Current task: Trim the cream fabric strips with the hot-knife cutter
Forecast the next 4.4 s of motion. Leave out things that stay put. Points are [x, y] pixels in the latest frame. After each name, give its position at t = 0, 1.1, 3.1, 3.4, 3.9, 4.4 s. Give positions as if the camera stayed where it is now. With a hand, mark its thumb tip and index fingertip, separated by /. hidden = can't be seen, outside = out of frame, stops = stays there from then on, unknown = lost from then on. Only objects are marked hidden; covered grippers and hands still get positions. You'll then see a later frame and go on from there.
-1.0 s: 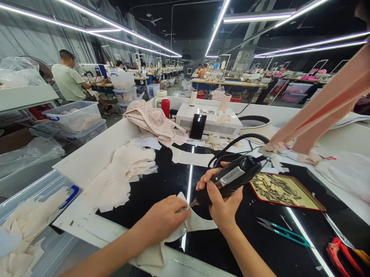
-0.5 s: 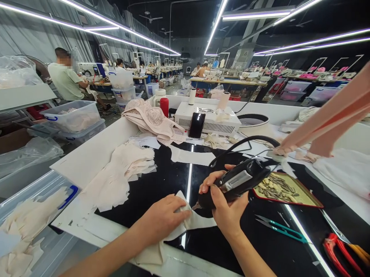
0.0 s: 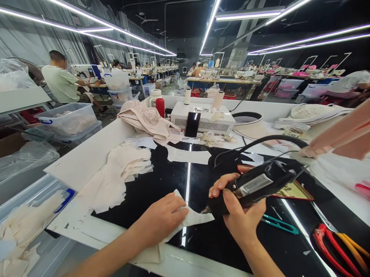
black hot-knife cutter: [254, 185] [247, 186] [300, 162] stops
cream fabric piece: [173, 224] [173, 212] [176, 186] [187, 163] [187, 154] [187, 153]
left hand: [180, 212]/[188, 215] [189, 222]/[199, 220] [182, 161]/[182, 164] [172, 147]/[174, 146] stops

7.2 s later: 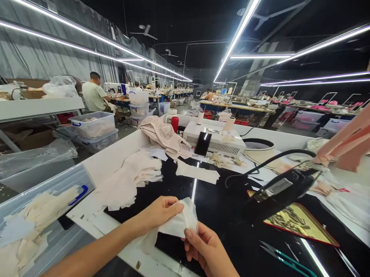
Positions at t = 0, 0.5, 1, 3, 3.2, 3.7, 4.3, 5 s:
black hot-knife cutter: [279, 194] [279, 194] [279, 194] hidden [306, 208] [286, 237] [279, 235] [279, 236]
cream fabric piece: [176, 223] [179, 241] [182, 248] [176, 218] stops
left hand: [187, 205]/[177, 214] [189, 214]/[181, 226] [174, 240]/[173, 248] [196, 236]/[201, 237] [201, 253]/[201, 259] [202, 251]/[201, 259] [202, 252]/[204, 257] [204, 245]/[204, 248]
right hand: [185, 229]/[182, 234] [189, 258]/[182, 258] [208, 223]/[203, 225] unknown

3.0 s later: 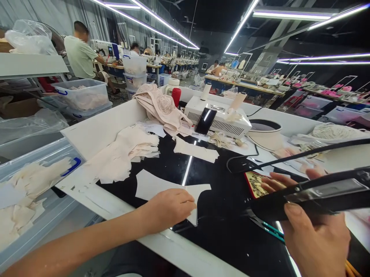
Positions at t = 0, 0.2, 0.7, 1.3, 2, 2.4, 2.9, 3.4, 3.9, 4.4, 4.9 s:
black hot-knife cutter: hidden [310, 190] [287, 216] [279, 213] [278, 215] [277, 216] [277, 216] [276, 215] [278, 213] stops
left hand: [189, 209]/[195, 209] [193, 222]/[192, 227] [194, 220]/[193, 227] [194, 222]/[195, 226] [197, 216]/[196, 219] [196, 213]/[195, 215] [192, 215]/[195, 221] [193, 218]/[194, 223] stops

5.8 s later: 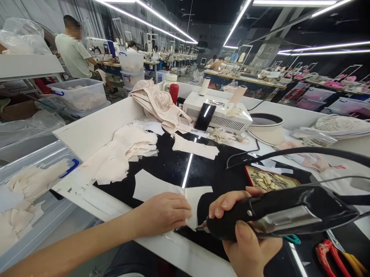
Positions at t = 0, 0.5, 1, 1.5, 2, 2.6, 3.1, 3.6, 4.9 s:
black hot-knife cutter: [277, 213] [310, 193] [293, 191] [296, 192] [296, 195] [295, 193] [296, 193] [296, 195] [308, 208]
cream fabric piece: [169, 192] [165, 199] [163, 199] [163, 199] [164, 199] [163, 200] [163, 201] stops
left hand: [190, 225]/[195, 218] [199, 224]/[205, 219] [204, 221]/[211, 214] [204, 220]/[211, 216] [204, 220]/[211, 217] [205, 211]/[211, 210] [206, 210]/[207, 215] [205, 213]/[206, 218] [202, 218]/[208, 223]
right hand: [238, 214]/[251, 190] [265, 186]/[282, 176] [259, 190]/[274, 177] [260, 192]/[276, 177] [258, 193]/[276, 180] [257, 192]/[276, 180] [261, 194]/[278, 180] [257, 195]/[276, 182] [267, 204]/[280, 188]

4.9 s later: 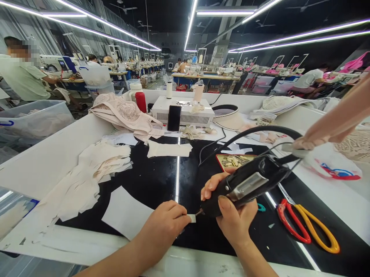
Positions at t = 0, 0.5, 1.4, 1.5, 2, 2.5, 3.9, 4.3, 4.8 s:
black hot-knife cutter: [244, 185] [241, 183] [249, 188] [245, 187] [240, 187] [227, 185] [243, 198] [245, 201] [251, 204]
cream fabric piece: [142, 219] [142, 219] [141, 220] [141, 220] [142, 222] [142, 221] [143, 221] [144, 221] [152, 210]
left hand: [184, 220]/[190, 223] [186, 221]/[191, 223] [181, 228]/[187, 229] [181, 228]/[187, 229] [177, 229]/[186, 230] [175, 227]/[186, 230] [177, 231]/[184, 233] [164, 233]/[174, 225] [165, 221]/[179, 216]
right hand: [217, 191]/[226, 173] [215, 189]/[225, 174] [218, 195]/[227, 176] [216, 194]/[225, 175] [212, 195]/[221, 175] [201, 193]/[210, 175] [213, 204]/[221, 183] [214, 208]/[223, 185] [213, 209]/[228, 187]

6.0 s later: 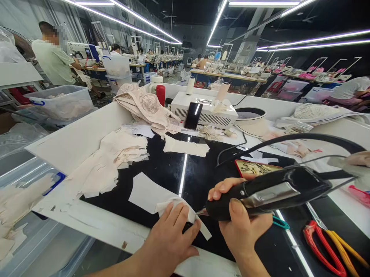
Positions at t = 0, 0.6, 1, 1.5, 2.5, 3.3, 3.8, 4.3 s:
black hot-knife cutter: [267, 193] [252, 186] [259, 197] [248, 186] [273, 194] [287, 211] stops
cream fabric piece: [165, 203] [165, 203] [165, 204] [165, 204] [169, 206] [169, 211] [168, 216] [166, 214]
left hand: [197, 255]/[199, 220] [194, 258]/[198, 223] [193, 255]/[193, 221] [193, 258]/[192, 224] [166, 215]/[177, 215] [178, 219]/[180, 217] [199, 234]/[203, 237] [192, 227]/[198, 226]
right hand: [229, 193]/[244, 178] [220, 186]/[234, 173] [219, 198]/[234, 181] [214, 187]/[227, 173] [241, 197]/[250, 175] [244, 212]/[254, 190] [243, 214]/[253, 192] [246, 217]/[255, 192]

